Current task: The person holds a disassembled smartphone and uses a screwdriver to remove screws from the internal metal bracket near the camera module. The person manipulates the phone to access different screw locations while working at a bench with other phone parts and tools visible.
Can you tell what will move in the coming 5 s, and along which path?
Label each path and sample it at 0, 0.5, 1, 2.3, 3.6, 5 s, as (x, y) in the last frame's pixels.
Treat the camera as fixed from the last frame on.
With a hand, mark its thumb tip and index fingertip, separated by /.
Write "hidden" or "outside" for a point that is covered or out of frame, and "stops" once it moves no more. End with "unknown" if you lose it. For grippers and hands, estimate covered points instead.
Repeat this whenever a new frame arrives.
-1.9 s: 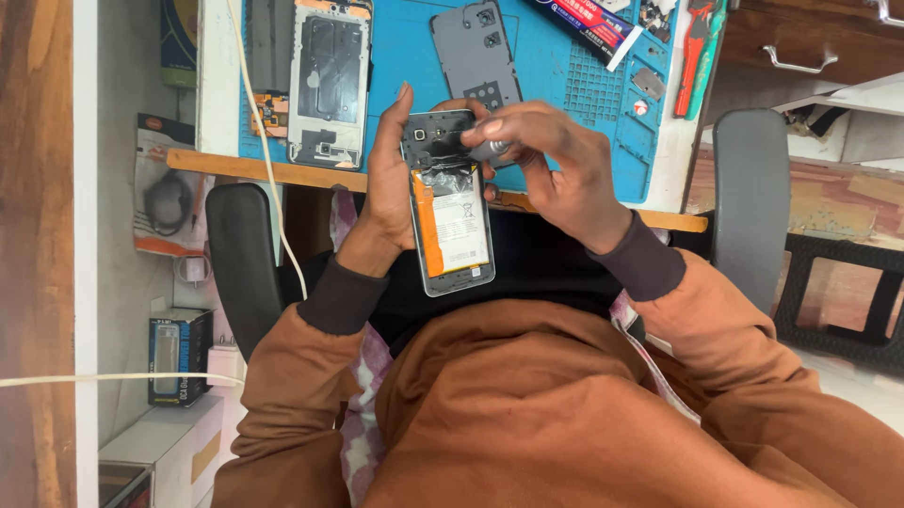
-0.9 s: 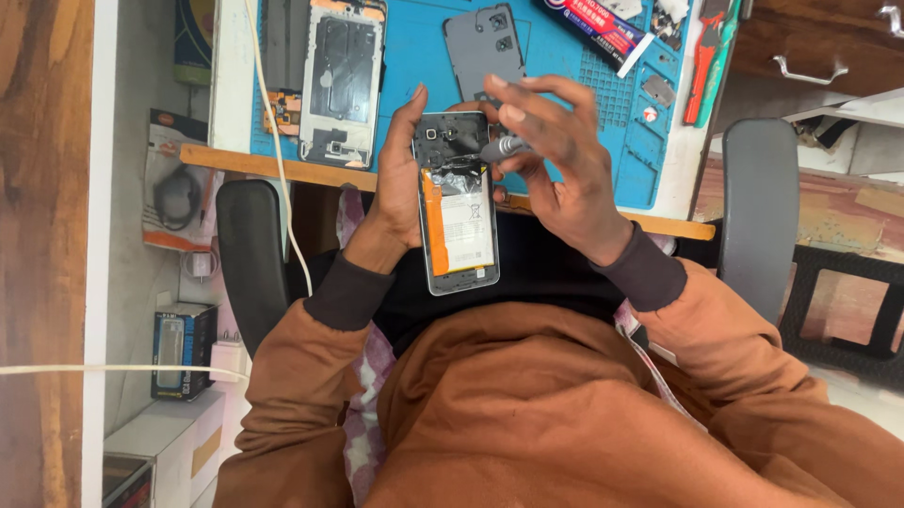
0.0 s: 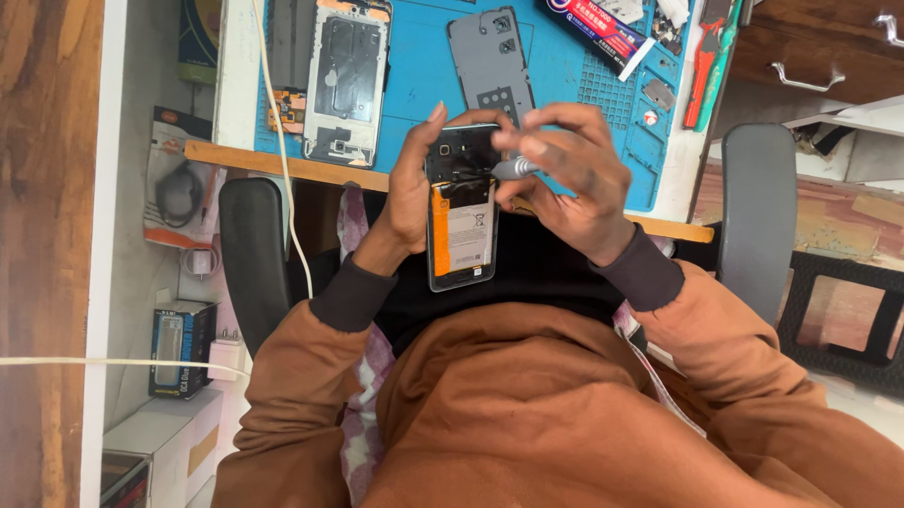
opened smartphone with exposed battery: (462, 207) (476, 208) (474, 214) (485, 220) (492, 216) (438, 189)
silver precision screwdriver: (513, 168) (535, 176) (530, 168) (517, 176) (547, 152) (586, 138)
left hand: (431, 106)/(509, 130) (440, 111)/(507, 120) (440, 118)/(505, 130) (458, 131)/(522, 146) (410, 100)/(514, 133) (356, 76)/(446, 73)
right hand: (493, 188)/(525, 132) (462, 204)/(496, 130) (468, 193)/(491, 133) (487, 203)/(487, 128) (498, 175)/(483, 156) (598, 125)/(623, 50)

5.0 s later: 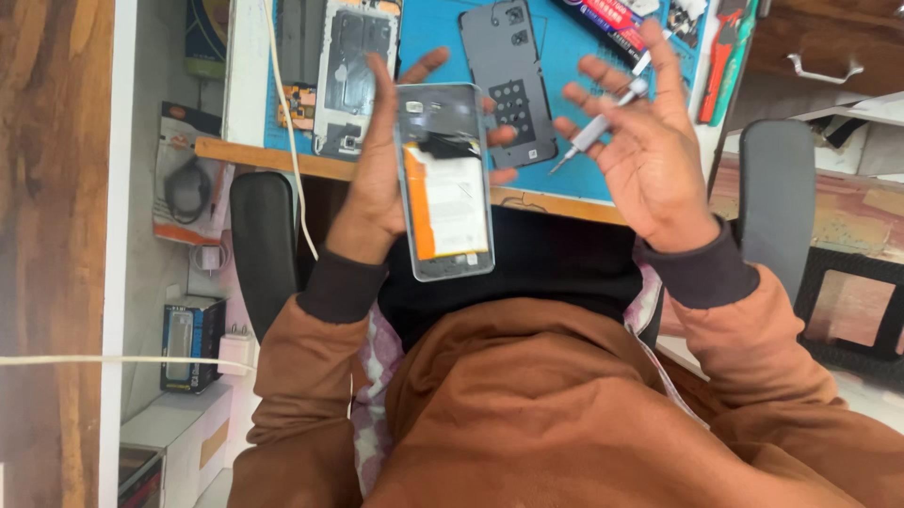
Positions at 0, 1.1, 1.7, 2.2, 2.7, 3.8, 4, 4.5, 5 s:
opened smartphone with exposed battery: (445, 181) (461, 173) (497, 189) stops
silver precision screwdriver: (597, 127) (553, 113) (584, 98) (546, 116) stops
left hand: (359, 64)/(452, 59) (473, 144)/(446, 59) (517, 167)/(499, 85) (519, 172)/(502, 84) (517, 171)/(503, 88) stops
right hand: (610, 113)/(637, 33) (540, 119)/(570, 71) (579, 111)/(646, 35) (540, 126)/(597, 49) stops

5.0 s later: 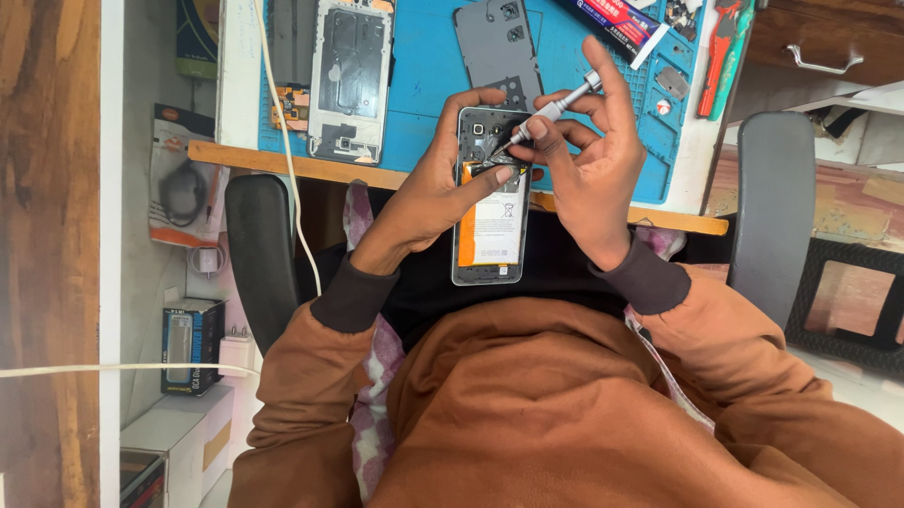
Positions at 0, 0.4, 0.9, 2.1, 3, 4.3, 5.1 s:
silver precision screwdriver: (542, 119) (545, 119) (545, 121) (533, 151) (504, 159) (503, 142) (495, 147)
right hand: (534, 124)/(592, 51) (537, 125)/(595, 56) (536, 130)/(600, 60) (534, 154)/(578, 104) (525, 162)/(508, 155) (519, 154)/(488, 140) (522, 146)/(488, 118)

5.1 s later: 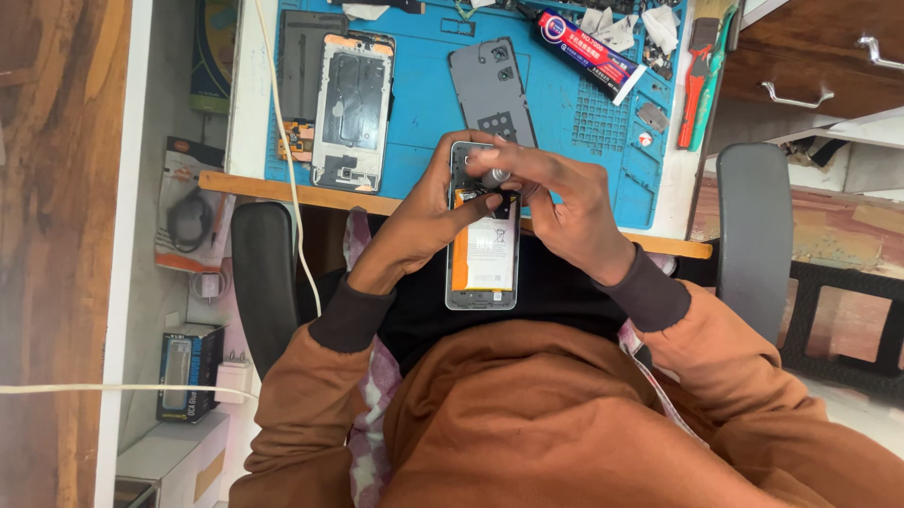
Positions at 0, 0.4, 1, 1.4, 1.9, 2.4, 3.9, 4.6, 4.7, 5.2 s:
opened smartphone with exposed battery: (483, 226) (485, 229) (483, 229) (481, 231) (459, 232) (446, 183) (482, 215) stops
silver precision screwdriver: (494, 178) (497, 175) (501, 170) (497, 180) (600, 90) (551, 125) (519, 137) (513, 140) (515, 139) (496, 156)
left hand: (499, 207)/(494, 144) (495, 208)/(488, 140) (495, 205)/(489, 144) (497, 208)/(488, 146) (472, 202)/(477, 158) (429, 140)/(450, 115) (492, 192)/(489, 140) stops
right hand: (519, 177)/(488, 153) (499, 207)/(462, 193) (514, 169)/(500, 130) (523, 170)/(497, 137) (578, 109)/(662, 35) (532, 140)/(576, 66) (508, 155)/(564, 77) (501, 158)/(563, 77) (502, 158)/(566, 78) (499, 168)/(527, 101)

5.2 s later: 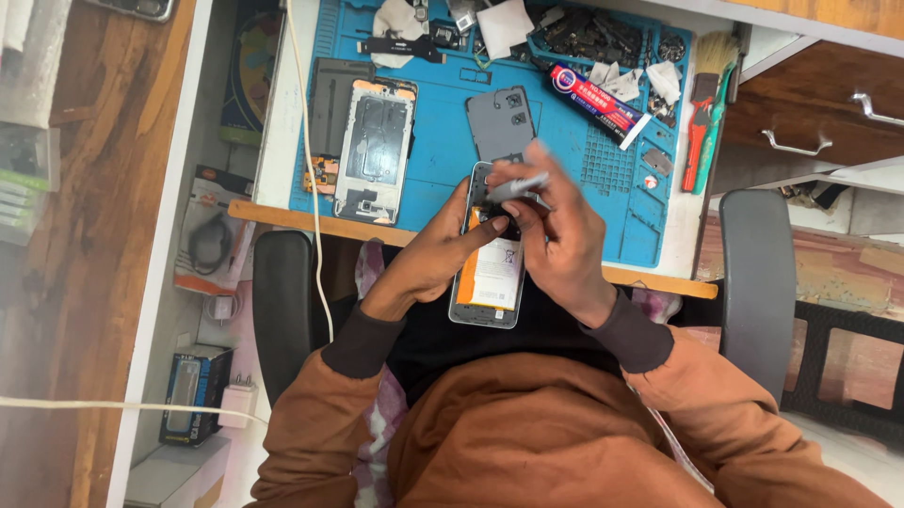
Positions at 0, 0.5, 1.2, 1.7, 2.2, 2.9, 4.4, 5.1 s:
opened smartphone with exposed battery: (493, 246) (495, 251) (491, 245) (491, 247) (492, 245) (493, 246) (466, 217) (454, 207)
silver precision screwdriver: (511, 189) (492, 190) (497, 185) (488, 193) (488, 190) (496, 190) (602, 115) (542, 161)
left hand: (505, 224)/(501, 169) (502, 229)/(500, 170) (499, 221)/(500, 175) (501, 223)/(497, 173) (501, 222)/(497, 172) (501, 226)/(491, 173) (463, 189)/(464, 146) (446, 173)/(450, 142)
right hand: (514, 200)/(541, 142) (510, 199)/(488, 164) (499, 202)/(494, 164) (502, 189)/(479, 172) (493, 199)/(482, 178) (483, 212)/(483, 172) (610, 118)/(640, 61) (548, 178)/(555, 113)

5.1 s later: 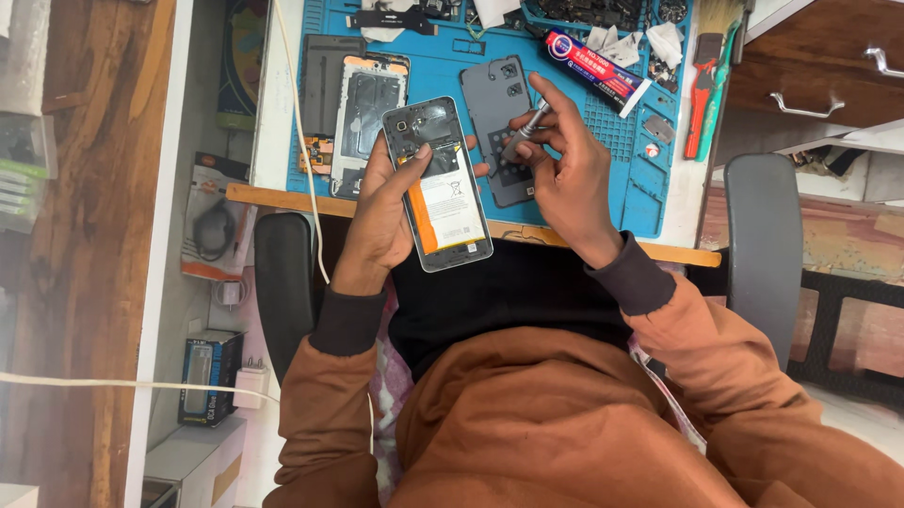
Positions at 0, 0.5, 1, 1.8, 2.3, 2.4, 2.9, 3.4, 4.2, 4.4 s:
opened smartphone with exposed battery: (438, 183) (477, 221) (482, 221) (481, 223) (474, 230) (473, 232) (476, 234) (478, 235) (480, 236) (488, 246)
silver precision screwdriver: (525, 131) (549, 110) (542, 121) (541, 124) (528, 143) (526, 145) (521, 149) (524, 146) (548, 128) (562, 148)
left hand: (427, 149)/(430, 118) (486, 197)/(481, 146) (491, 199)/(487, 150) (490, 201)/(484, 150) (471, 172)/(485, 166) (471, 176)/(485, 171) (468, 180)/(482, 171) (468, 184)/(480, 177) (473, 190)/(473, 184) (492, 199)/(484, 188)
right hand: (534, 150)/(535, 79) (555, 114)/(580, 54) (533, 131)/(582, 64) (529, 134)/(580, 70) (534, 144)/(563, 89) (533, 146)/(562, 89) (523, 152)/(560, 95) (518, 153)/(561, 94) (552, 130)/(580, 61) (549, 142)/(530, 92)

